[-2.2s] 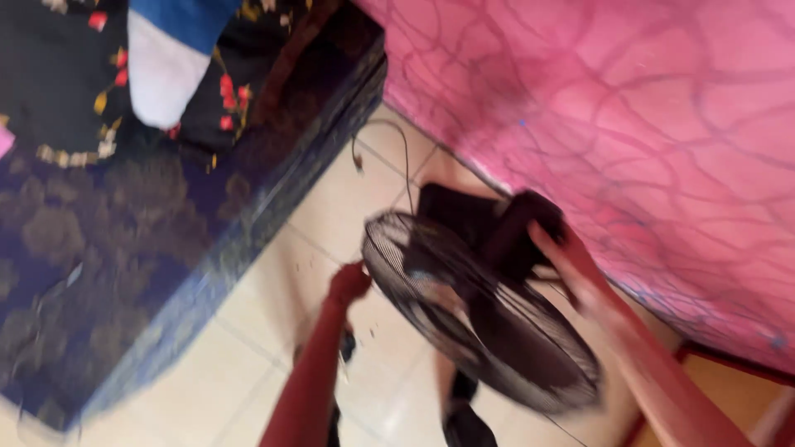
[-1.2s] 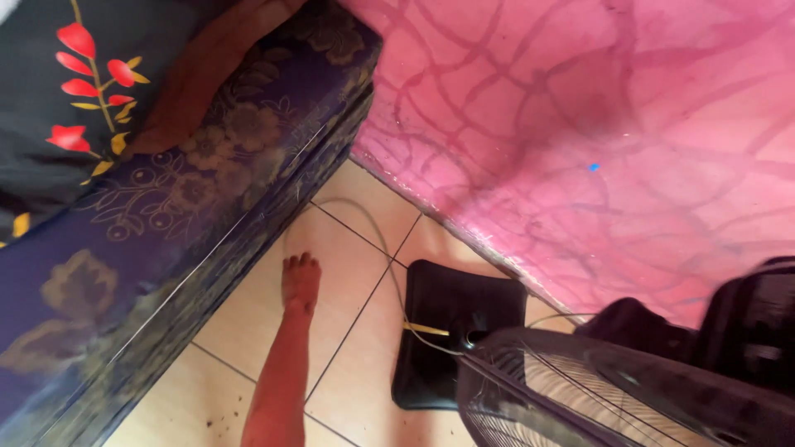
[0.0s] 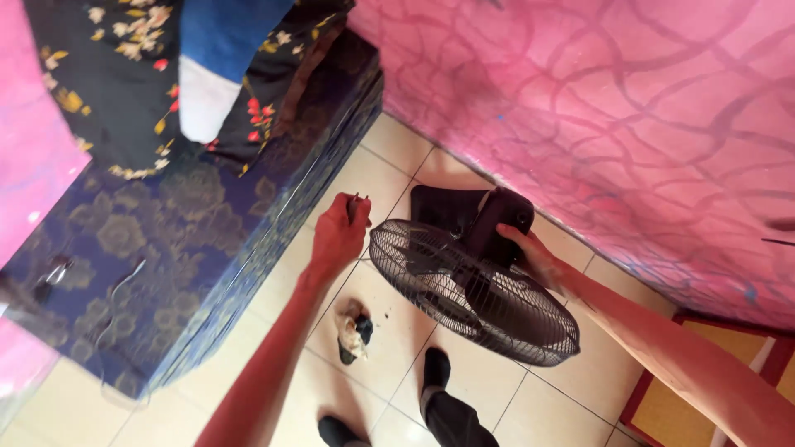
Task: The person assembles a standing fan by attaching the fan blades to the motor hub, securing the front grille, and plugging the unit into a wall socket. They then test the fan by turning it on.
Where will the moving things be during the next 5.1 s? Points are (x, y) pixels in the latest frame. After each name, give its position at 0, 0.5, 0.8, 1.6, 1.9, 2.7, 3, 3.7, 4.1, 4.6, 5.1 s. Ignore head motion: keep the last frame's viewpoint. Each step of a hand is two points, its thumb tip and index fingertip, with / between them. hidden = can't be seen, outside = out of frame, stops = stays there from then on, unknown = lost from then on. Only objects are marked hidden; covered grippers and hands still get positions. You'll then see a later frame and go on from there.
black standing fan: (475, 271) (419, 342) (348, 444) outside outside outside outside outside stops
fan power plug with cord: (354, 206) (246, 361) outside outside outside outside outside outside outside outside outside
left hand: (364, 205)/(359, 212) (267, 331)/(278, 330) outside outside outside outside outside outside outside outside outside
right hand: (503, 227)/(497, 223) (445, 282)/(432, 274) (350, 372)/(349, 352) outside outside outside outside outside outside outside outside

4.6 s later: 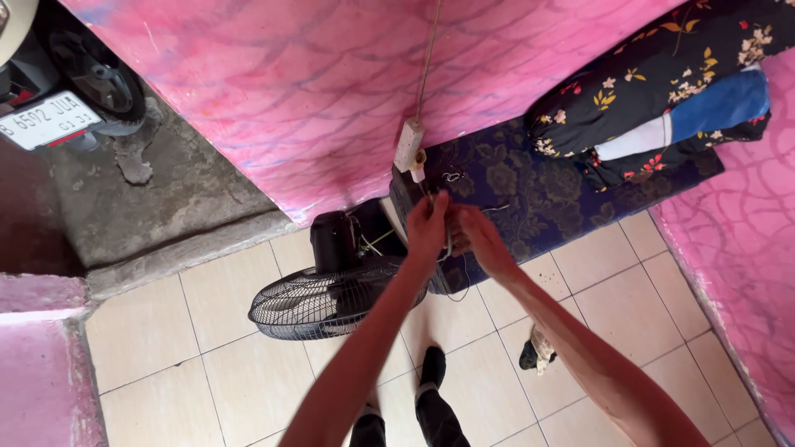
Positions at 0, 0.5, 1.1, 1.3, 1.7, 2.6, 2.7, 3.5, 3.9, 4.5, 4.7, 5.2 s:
fan power plug with cord: (431, 201) (539, 34) (431, 158) (429, 158) (428, 159) (413, 163) stops
left hand: (442, 192)/(450, 206) (319, 180)/(326, 181) (381, 174)/(375, 169) (399, 147)/(384, 132) (426, 131)/(408, 119) (412, 134)/(399, 123) (410, 137)/(395, 126) (242, 264)/(240, 257) (248, 296)/(246, 281) (292, 349)/(285, 335) (310, 351)/(311, 343) (313, 337)/(313, 331)
right hand: (464, 215)/(448, 213) (540, 64)/(526, 66) (435, 161)/(440, 164) (430, 157)/(434, 162) (426, 159)/(428, 166) (411, 162)/(415, 172) (410, 162)/(416, 168) (427, 244)/(428, 240) (398, 272)/(385, 261) (379, 337)/(381, 315) (365, 341)/(364, 329) (336, 326)/(341, 323)

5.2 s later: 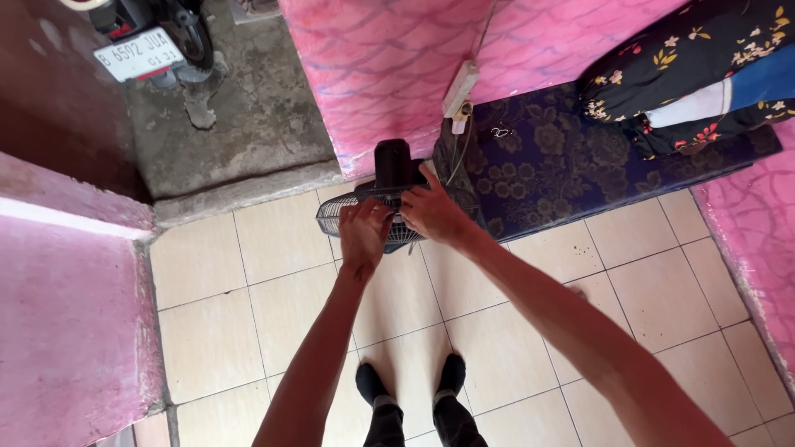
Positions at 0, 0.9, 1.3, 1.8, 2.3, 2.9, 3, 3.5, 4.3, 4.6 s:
left hand: (389, 218)/(390, 212) (390, 213)/(389, 212) (395, 213)/(391, 212) (395, 213)/(388, 211) (394, 210)/(388, 213) (391, 210)/(388, 213) (392, 210)/(389, 212) (385, 202)/(379, 189) (327, 240)/(303, 236) (335, 250)/(318, 249)
right hand: (405, 218)/(410, 215) (411, 208)/(409, 206) (416, 205)/(413, 202) (409, 218)/(414, 210) (398, 214)/(406, 213) (399, 215)/(415, 217) (400, 215)/(415, 216) (438, 194)/(447, 192) (501, 223)/(500, 220) (495, 241)/(491, 244)

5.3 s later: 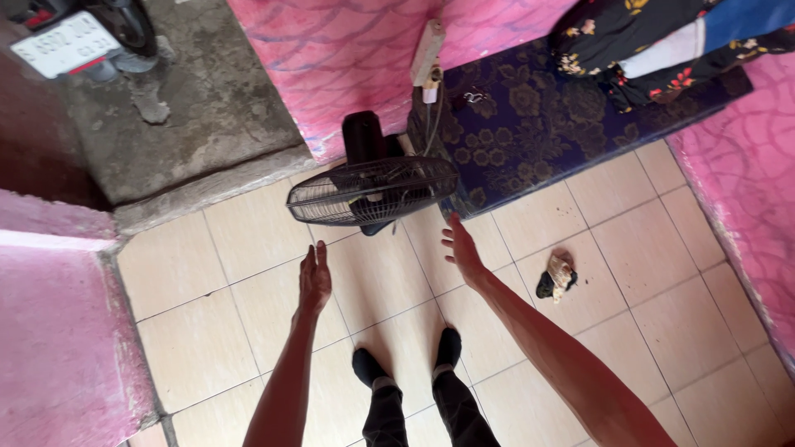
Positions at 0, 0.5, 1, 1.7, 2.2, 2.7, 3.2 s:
left hand: (320, 243)/(310, 248) (331, 247)/(323, 252) (341, 246)/(336, 240) (358, 211)/(352, 186) (339, 213)/(335, 186) stops
right hand: (456, 217)/(449, 221) (440, 225)/(436, 229) (442, 231)/(433, 222) (468, 190)/(442, 169) (478, 190)/(447, 168) (492, 189)/(460, 168) (499, 187)/(464, 164)

